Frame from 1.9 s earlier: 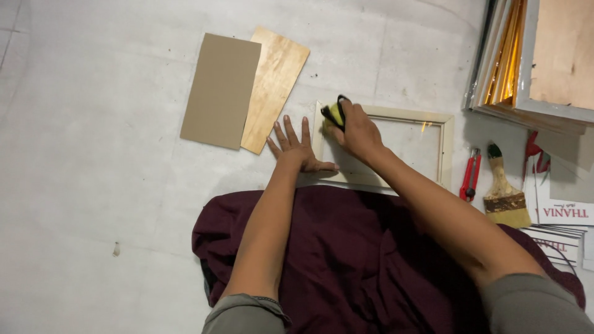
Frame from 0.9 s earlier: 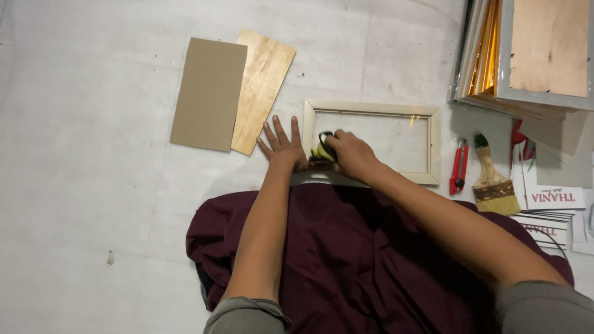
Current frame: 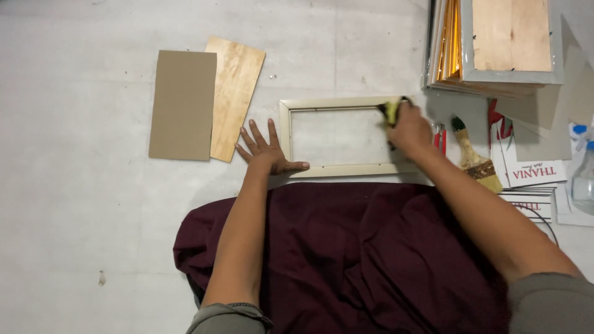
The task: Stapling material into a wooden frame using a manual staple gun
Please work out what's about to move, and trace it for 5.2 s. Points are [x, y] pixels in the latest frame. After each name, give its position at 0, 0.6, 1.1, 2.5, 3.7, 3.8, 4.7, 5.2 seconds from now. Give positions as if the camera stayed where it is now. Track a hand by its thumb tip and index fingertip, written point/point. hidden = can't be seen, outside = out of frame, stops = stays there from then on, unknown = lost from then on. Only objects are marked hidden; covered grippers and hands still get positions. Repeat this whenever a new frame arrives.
yellow and black cloth: [393, 113] [300, 138] [362, 145] [405, 175] [301, 119] [300, 121] [394, 136] [326, 136]
right hand: [390, 129]/[400, 112] [312, 156]/[307, 131] [373, 158]/[372, 145] [405, 183]/[399, 176] [304, 129]/[306, 121] [304, 132]/[307, 124] [396, 147]/[395, 139] [327, 149]/[325, 139]

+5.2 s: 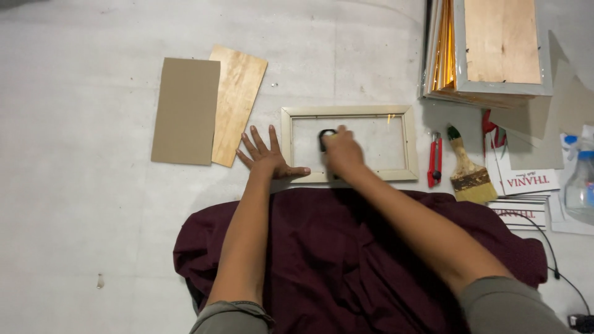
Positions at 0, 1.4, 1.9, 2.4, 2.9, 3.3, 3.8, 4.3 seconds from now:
yellow and black cloth: [328, 140] [380, 148] [366, 150] [362, 149] [358, 149] [365, 143] [338, 131] [326, 128]
left hand: [309, 171]/[270, 127] [305, 171]/[266, 128] [305, 170]/[263, 128] [306, 170]/[265, 128] [306, 170]/[266, 128] [352, 145]/[296, 117] [359, 133]/[340, 129] [327, 146]/[317, 129]
right hand: [328, 153]/[326, 143] [382, 140]/[390, 132] [378, 145]/[391, 137] [366, 169]/[362, 144] [366, 162]/[359, 144] [364, 149]/[364, 124] [368, 159]/[371, 120] [398, 132]/[393, 121]

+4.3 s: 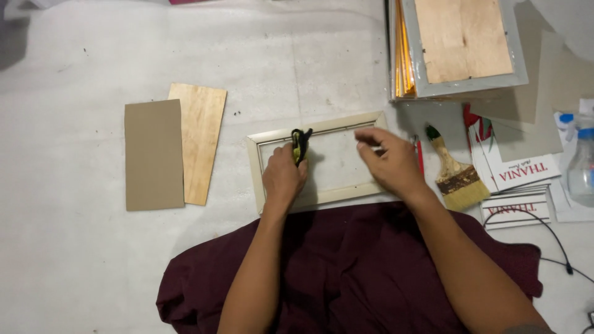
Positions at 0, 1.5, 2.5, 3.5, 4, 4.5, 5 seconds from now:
yellow and black cloth: [300, 147] [359, 144] [342, 162] [287, 163] [254, 139] [263, 172] [262, 147]
left hand: [304, 166]/[291, 149] [358, 143]/[359, 139] [337, 163]/[337, 162] [283, 165]/[285, 164] [251, 147]/[253, 142] [257, 181]/[259, 177] [257, 153]/[255, 154]
right hand: [362, 147]/[355, 136] [439, 103]/[512, 53] [430, 98]/[466, 55] [399, 103]/[496, 69] [396, 96]/[490, 50] [381, 114]/[448, 52] [378, 112]/[453, 55]

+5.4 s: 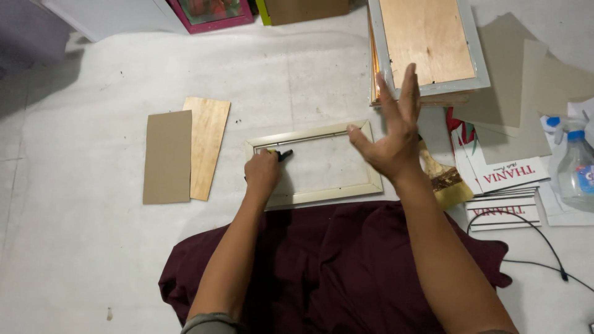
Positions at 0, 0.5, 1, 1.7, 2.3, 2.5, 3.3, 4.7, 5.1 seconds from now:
yellow and black cloth: [277, 155] [300, 170] [303, 142] [310, 172] [316, 141] [318, 138] [325, 174] [348, 169] [352, 149]
left hand: [270, 163]/[272, 162] [292, 171]/[292, 176] [295, 148]/[296, 148] [305, 179]/[308, 173] [310, 149]/[310, 147] [308, 144]/[309, 144] [320, 175]/[316, 178] [342, 174]/[343, 169] [345, 152]/[344, 153]
right hand: [352, 126]/[378, 73] [386, 105]/[418, 74] [388, 98]/[419, 69] [432, 91]/[407, 81] [485, 82]/[460, 66] [499, 84]/[472, 56] [497, 135]/[495, 153] [490, 89]/[473, 106] [497, 91]/[456, 48]

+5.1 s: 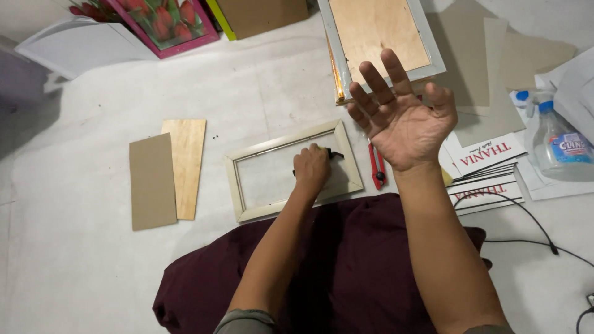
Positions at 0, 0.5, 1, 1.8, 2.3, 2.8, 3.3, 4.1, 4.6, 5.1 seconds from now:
yellow and black cloth: [328, 154] [326, 137] [319, 168] [267, 175] [268, 177] [276, 178] [296, 162] [283, 164] [292, 172] [304, 149]
left hand: [321, 158]/[320, 159] [321, 140]/[318, 144] [310, 169]/[311, 174] [262, 184]/[267, 179] [260, 185]/[268, 181] [280, 186]/[274, 166] [291, 165]/[277, 149] [281, 167]/[278, 150] [283, 172]/[285, 156] [243, 173]/[223, 156]
right hand: [430, 90]/[385, 54] [445, 85]/[397, 50] [438, 90]/[392, 62] [424, 90]/[378, 56] [310, 194]/[292, 187] [301, 187]/[312, 166] [288, 168]/[299, 154] [296, 172]/[290, 145] [279, 183]/[283, 177] [292, 167]/[309, 148]

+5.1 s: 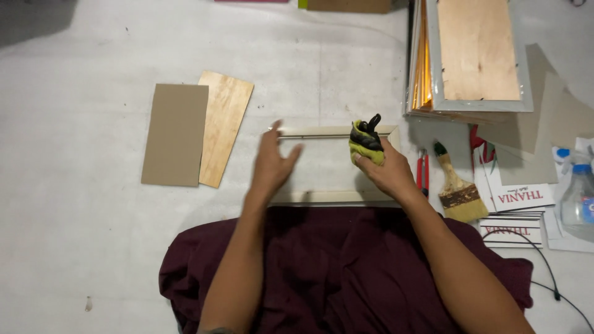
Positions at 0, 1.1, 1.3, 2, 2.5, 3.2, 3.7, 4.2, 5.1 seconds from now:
yellow and black cloth: [367, 142] [388, 155] [389, 151] [322, 169] [299, 147] [384, 158] [302, 172] [377, 160] [349, 148]
left hand: [302, 148]/[279, 123] [286, 164]/[254, 140] [289, 164]/[252, 142] [292, 165]/[257, 143] [294, 165]/[259, 143] [296, 167]/[259, 140] [288, 153]/[259, 142] [289, 155]/[259, 142] [292, 159]/[259, 143]
right hand: [352, 157]/[367, 143] [381, 168]/[393, 155] [381, 167]/[394, 153] [328, 178]/[321, 163] [309, 152]/[302, 142] [396, 163]/[390, 158] [311, 185]/[305, 167] [384, 171]/[384, 160] [354, 160]/[357, 150]

